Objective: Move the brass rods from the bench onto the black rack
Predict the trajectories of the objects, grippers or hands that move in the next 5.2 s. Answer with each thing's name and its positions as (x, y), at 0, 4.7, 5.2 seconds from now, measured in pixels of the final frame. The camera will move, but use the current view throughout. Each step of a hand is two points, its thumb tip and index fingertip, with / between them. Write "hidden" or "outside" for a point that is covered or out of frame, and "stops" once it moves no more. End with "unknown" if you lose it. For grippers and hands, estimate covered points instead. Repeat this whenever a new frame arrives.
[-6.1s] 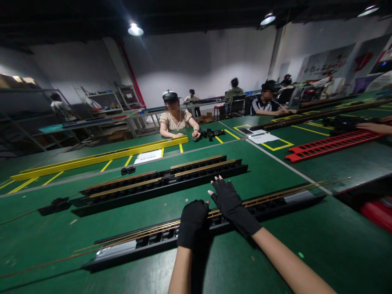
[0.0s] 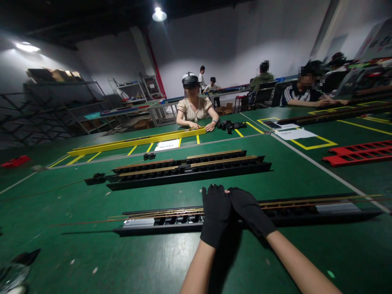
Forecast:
left hand: (225, 193)/(223, 193) (227, 195)/(224, 191) (228, 198)/(227, 201)
right hand: (230, 196)/(228, 197) (231, 194)/(226, 195) (234, 187)/(233, 190)

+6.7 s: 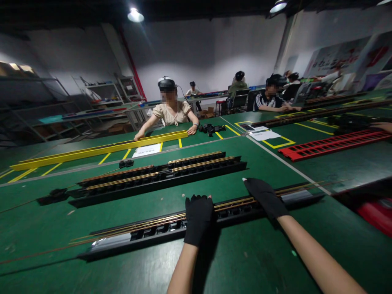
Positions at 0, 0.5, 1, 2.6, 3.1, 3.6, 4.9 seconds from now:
left hand: (209, 200)/(208, 205) (209, 201)/(208, 205) (209, 200)/(207, 205) (209, 200)/(208, 205) (209, 200)/(208, 205) (210, 201)/(209, 205) (189, 197)/(187, 196)

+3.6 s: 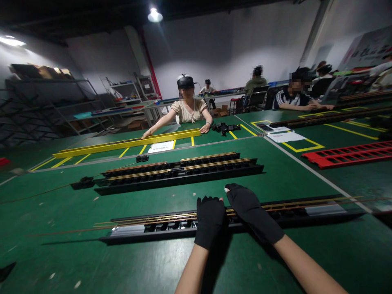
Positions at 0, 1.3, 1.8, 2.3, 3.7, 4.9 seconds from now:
left hand: (222, 204)/(220, 207) (201, 197)/(199, 196) (184, 196)/(182, 193) (170, 196)/(170, 191) unknown
right hand: (227, 193)/(226, 195) (230, 202)/(225, 201) stops

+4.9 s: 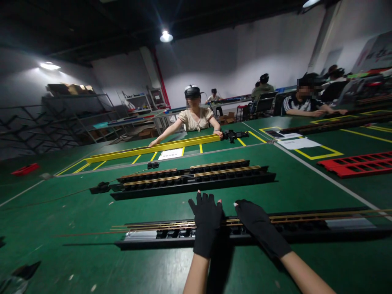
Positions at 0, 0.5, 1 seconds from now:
left hand: (217, 203)/(214, 200) (230, 205)/(226, 203) (237, 213)/(236, 212)

